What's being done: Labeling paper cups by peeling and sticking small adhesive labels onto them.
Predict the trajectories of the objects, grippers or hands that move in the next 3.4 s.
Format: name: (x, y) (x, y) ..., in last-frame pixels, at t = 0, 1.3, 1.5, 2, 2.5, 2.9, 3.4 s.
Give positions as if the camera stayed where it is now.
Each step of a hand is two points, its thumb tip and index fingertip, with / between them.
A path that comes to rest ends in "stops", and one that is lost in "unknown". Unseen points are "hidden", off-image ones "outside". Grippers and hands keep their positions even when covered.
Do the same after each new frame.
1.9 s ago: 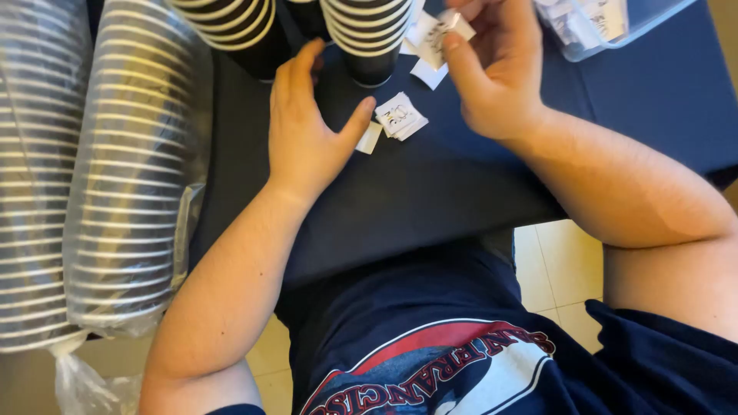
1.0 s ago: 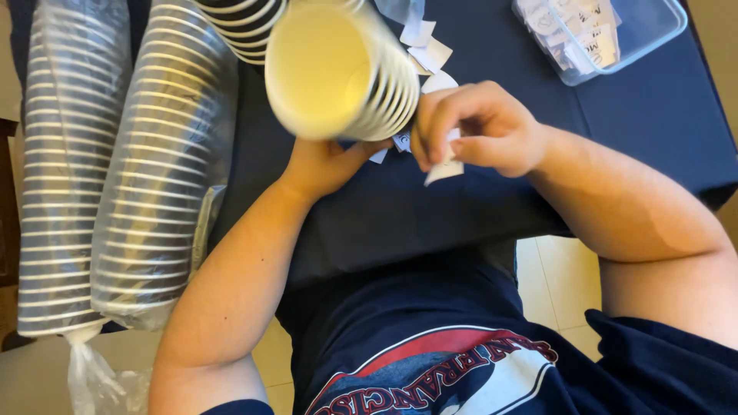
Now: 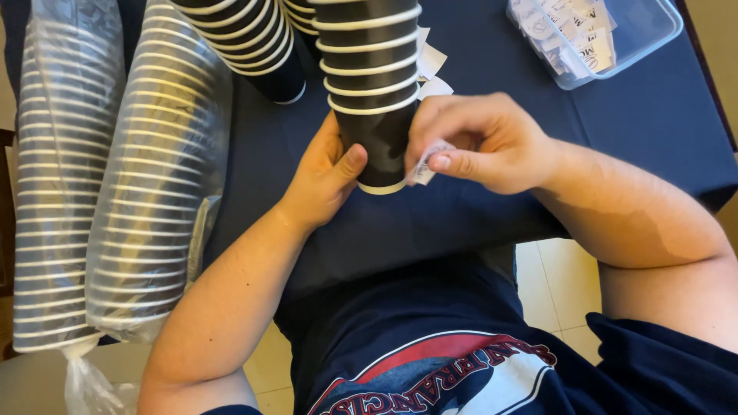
stack of black paper cups: (369, 63) (377, 64) (381, 66) (375, 70) (378, 74) (330, 59) (343, 78)
black paper cup: (377, 150) (377, 145) (380, 145) (390, 153) (390, 162) (350, 142) (360, 159)
white MC logo label: (428, 165) (401, 152) (402, 152) (398, 153) (396, 166) (358, 144) hidden
left hand: (359, 148)/(374, 99) (361, 138)/(364, 84) (365, 141)/(365, 86) (392, 164)/(386, 108) (397, 184)/(390, 105) (358, 146)/(333, 82) (357, 153)/(293, 53)
right hand: (431, 164)/(418, 166) (404, 150)/(450, 112) (400, 150)/(451, 116) (386, 170)/(442, 119) (443, 111)/(436, 131) (411, 106)/(409, 104) (397, 112)/(397, 86)

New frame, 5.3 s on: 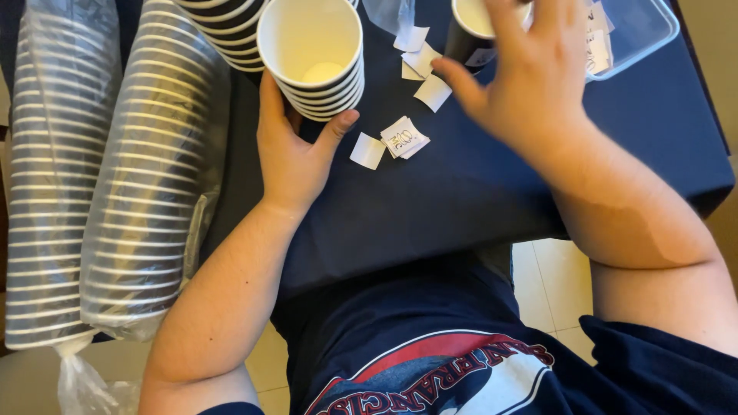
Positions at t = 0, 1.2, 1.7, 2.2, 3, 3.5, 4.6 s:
stack of black paper cups: (316, 60) (332, 70) stops
white MC logo label: (401, 136) (401, 155) (396, 177) (386, 188) (384, 188) (384, 194) (415, 154)
left hand: (353, 111)/(281, 50) (378, 169)/(369, 167) (381, 158)/(375, 156) (379, 165)/(373, 159) (382, 167)/(379, 165) (385, 171)/(379, 173) (386, 156)/(386, 155)
right hand: (435, 59)/(464, 17) (406, 144)/(405, 143) (393, 186)/(396, 184) (394, 203)/(392, 196) (393, 198)/(389, 194) (394, 204)/(389, 202) (400, 162)/(416, 134)

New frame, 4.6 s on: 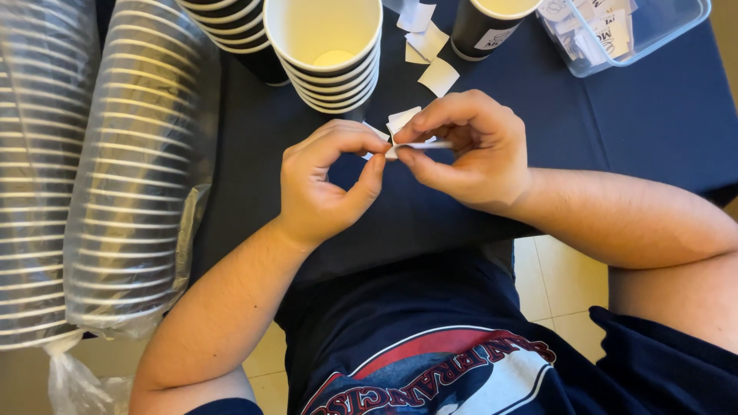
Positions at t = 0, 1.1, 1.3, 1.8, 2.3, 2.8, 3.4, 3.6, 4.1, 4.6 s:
white MC logo label: (417, 146) (416, 151) (416, 149) (416, 150) (416, 152) (414, 156) (402, 143) (396, 144) (391, 160) (532, 46)
left hand: (387, 149)/(387, 149) (386, 155)/(386, 158) (387, 158)/(386, 161) (389, 164)/(387, 167) (386, 165)/(386, 167) (387, 163)/(384, 167) (382, 164)/(378, 169) (382, 160)/(377, 164) (383, 164)/(383, 168) (380, 158)/(372, 171)
right hand: (401, 155)/(419, 125) (392, 155)/(402, 136) (393, 158)/(403, 136) (394, 165)/(401, 141) (393, 166)/(404, 141) (393, 164)/(406, 145) (387, 162)/(401, 127) (397, 155)/(389, 145) (402, 162)/(397, 163) (546, 28)/(558, 26)

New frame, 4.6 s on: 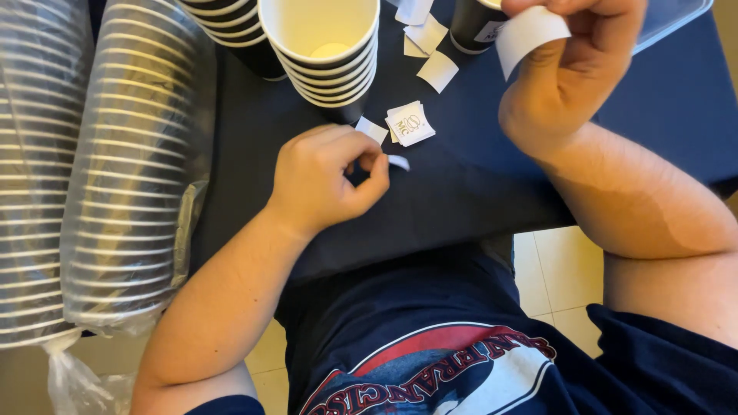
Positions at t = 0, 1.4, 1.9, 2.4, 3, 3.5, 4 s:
stack of black paper cups: (325, 51) (358, 84) (343, 72) (352, 67) (348, 53) (358, 59) (352, 58)
black paper cup: (343, 113) (357, 168) (355, 155) (365, 155) (358, 128) (368, 136) (369, 132)
white MC logo label: (530, 37) (424, 135) (427, 124) (427, 104) (438, 108) (426, 127) (393, 137)
white label backing paper: (397, 161) (389, 181) stops
left hand: (377, 153)/(369, 166) (349, 166)/(354, 95) (323, 129)/(350, 79) (340, 140)/(348, 80) (297, 94)/(349, 72) (311, 98)/(366, 83) (337, 113)/(364, 70)
right hand: (545, 18)/(558, 16) (434, 124)/(428, 119) (437, 116)/(434, 110) (435, 101)/(429, 100) (445, 104)/(433, 100) (426, 136)/(432, 125) (398, 142)/(416, 139)

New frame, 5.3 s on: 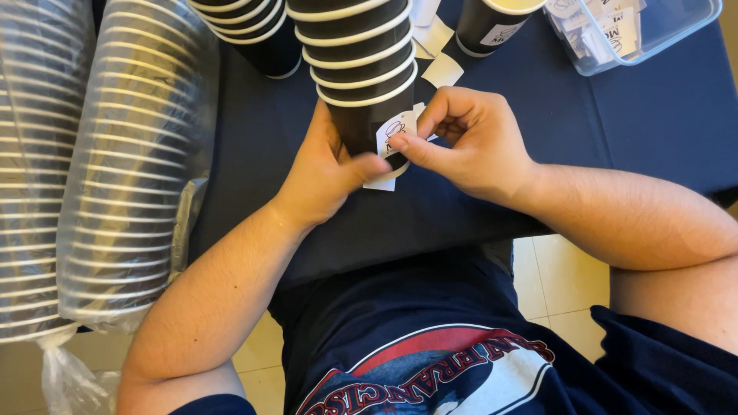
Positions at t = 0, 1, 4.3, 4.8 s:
stack of black paper cups: (361, 60) (372, 77) (334, 70) (355, 37)
black paper cup: (372, 133) (384, 154) outside outside
white MC logo label: (397, 136) (394, 154) hidden hidden
left hand: (384, 159)/(365, 78) (380, 149)/(376, 85) (392, 127)/(332, 51) (395, 95)/outside
right hand: (394, 145)/(419, 143) (408, 138)/(441, 151) unknown

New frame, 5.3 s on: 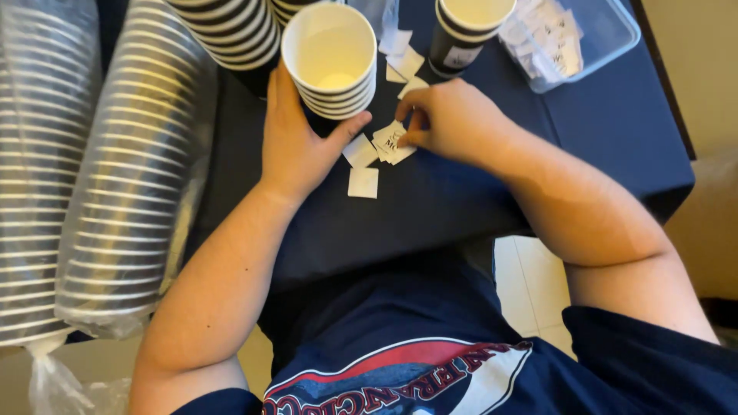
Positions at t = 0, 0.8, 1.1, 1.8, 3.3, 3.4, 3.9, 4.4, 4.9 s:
stack of black paper cups: (331, 67) (331, 89) stops
white MC logo label: (392, 141) (417, 102) (383, 132) (370, 149) (364, 167) (364, 166) (368, 170) (374, 158) (400, 156)
left hand: (366, 117)/(293, 50) (359, 139)/(336, 127) (380, 137)/(377, 134) (366, 140)/(364, 138) (364, 162)/(359, 171) (364, 160)/(359, 170) (352, 162)/(363, 165) (364, 154)/(366, 156) (378, 165)/(380, 166)
right hand: (403, 142)/(405, 124) (414, 112)/(414, 107) (389, 134)/(383, 128) (382, 155)/(365, 135) (385, 177)/(366, 160) (384, 177)/(366, 159) (382, 179)/(372, 157) (390, 161)/(377, 140) (402, 154)/(396, 160)

